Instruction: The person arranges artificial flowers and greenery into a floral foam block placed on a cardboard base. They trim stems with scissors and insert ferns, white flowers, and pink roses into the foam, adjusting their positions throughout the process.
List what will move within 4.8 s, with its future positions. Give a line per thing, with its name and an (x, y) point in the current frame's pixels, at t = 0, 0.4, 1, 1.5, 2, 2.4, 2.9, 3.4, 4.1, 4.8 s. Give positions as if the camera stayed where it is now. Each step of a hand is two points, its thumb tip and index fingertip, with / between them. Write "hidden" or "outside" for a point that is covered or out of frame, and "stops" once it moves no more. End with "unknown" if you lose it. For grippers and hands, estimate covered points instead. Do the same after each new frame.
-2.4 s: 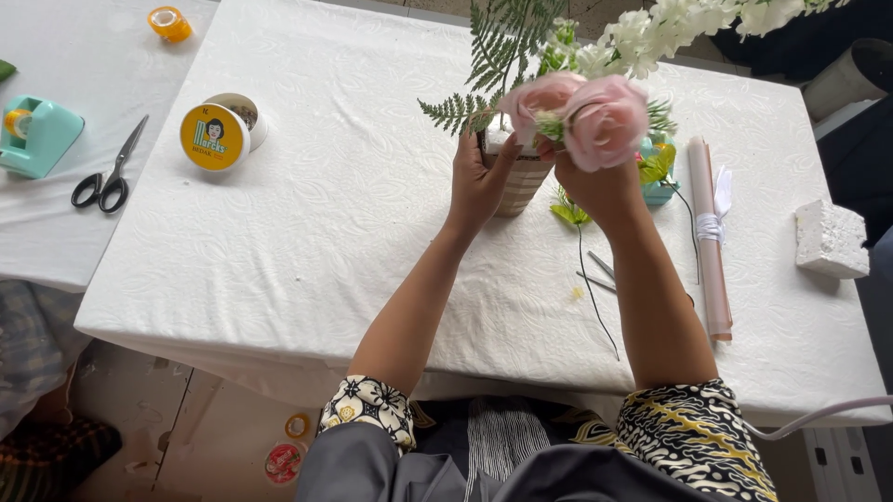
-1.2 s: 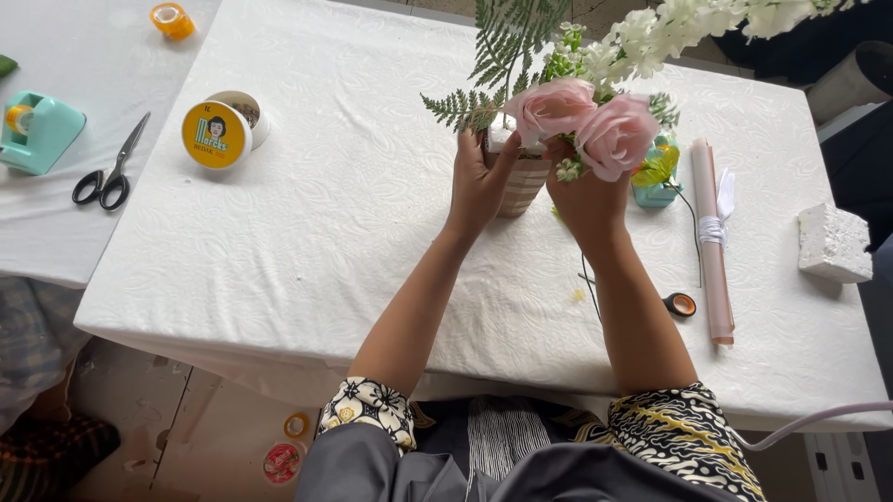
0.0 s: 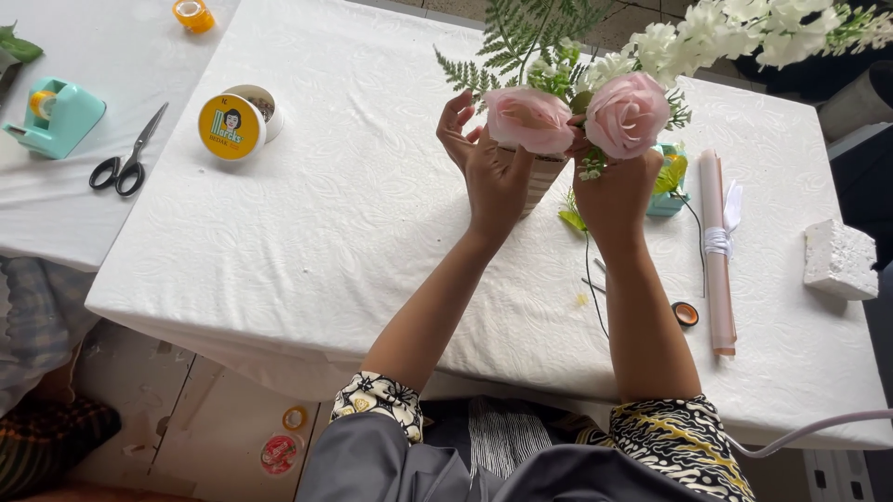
black and orange scissors: (673, 311) (673, 311) (673, 311) (673, 311) (673, 311) (654, 314) (656, 312) (639, 249) (572, 207) (567, 203)
small pink and green flower sprig on wire stem: (573, 218) (573, 218) (573, 218) (573, 218) (573, 218) (573, 218) (573, 218) (597, 229) (572, 215) (572, 215)
left hand: (530, 141)/(519, 120) (528, 138)/(501, 129) (525, 136)/(507, 150) (522, 136)/(509, 146) (527, 141)/(510, 130) (548, 163)/(523, 154) (542, 156)/(522, 146) (538, 146)/(517, 152) (530, 139)/(513, 142) (525, 140)/(519, 146)
right hand: (573, 130)/(568, 126) (574, 131)/(585, 151) (591, 142)/(588, 159) (586, 145)/(585, 166) (630, 246)/(637, 237) (661, 344)/(663, 312) (683, 340)/(672, 306) (654, 303)/(656, 261) (571, 255)/(581, 219) (567, 237)/(550, 215)

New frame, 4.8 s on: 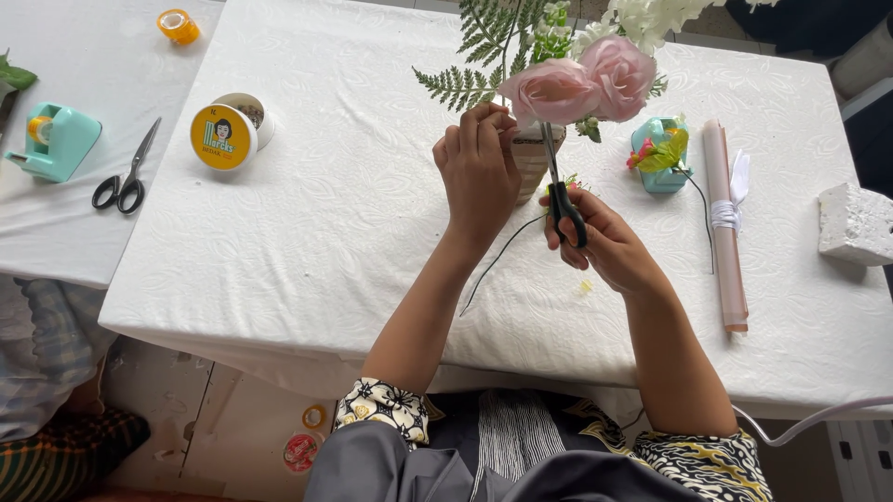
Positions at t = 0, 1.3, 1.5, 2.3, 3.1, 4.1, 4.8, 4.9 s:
cardboard-wrapped foam block with flowers: (533, 158) (535, 156) (542, 159) (527, 153) (579, 133) (549, 136) (530, 146) (531, 148)
pink rose with leaves and white buds: (617, 78) (617, 78) (617, 78) (617, 78) (739, 33) (697, 46) (642, 70) (643, 72)
black and orange scissors: (557, 188) (555, 185) (577, 196) (592, 265) stops
short green stem cutting: hidden hidden hidden hidden (547, 265) (757, 284) stops
left hand: (512, 126)/(507, 133) (514, 131)/(510, 135) (523, 139)/(517, 144) (519, 176)/(509, 174) (547, 250)/(550, 246) (564, 148)/(532, 91) (546, 124)/(529, 98) (546, 123)/(535, 104)
right hand: (564, 222)/(545, 200) (543, 218)/(533, 193) (565, 242)/(568, 210) (532, 184)/(560, 129) (594, 166)/(610, 119) (561, 157)/(578, 116) (584, 123)/(601, 118) (571, 129)/(583, 127)

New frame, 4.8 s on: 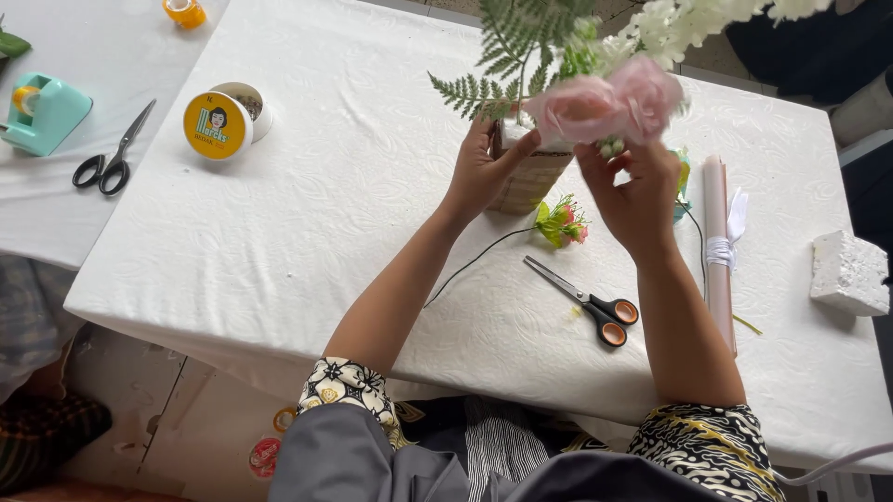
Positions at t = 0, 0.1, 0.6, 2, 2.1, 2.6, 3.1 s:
cardboard-wrapped foam block with flowers: (527, 165) (528, 167) (524, 169) (513, 177) (515, 180) (519, 179) (532, 171)
pink rose with leaves and white buds: (645, 100) (645, 103) (623, 69) (628, 93) stops
left hand: (545, 144)/(530, 117) (545, 144)/(536, 124) (534, 149)/(529, 120) (527, 154)/(528, 120) stops
right hand: (583, 148)/(600, 144) (570, 152)/(582, 152) (561, 123)/(563, 131) (543, 132)/(544, 140) (547, 131)/(548, 142) (548, 128)/(541, 110) (612, 133)/(665, 96)

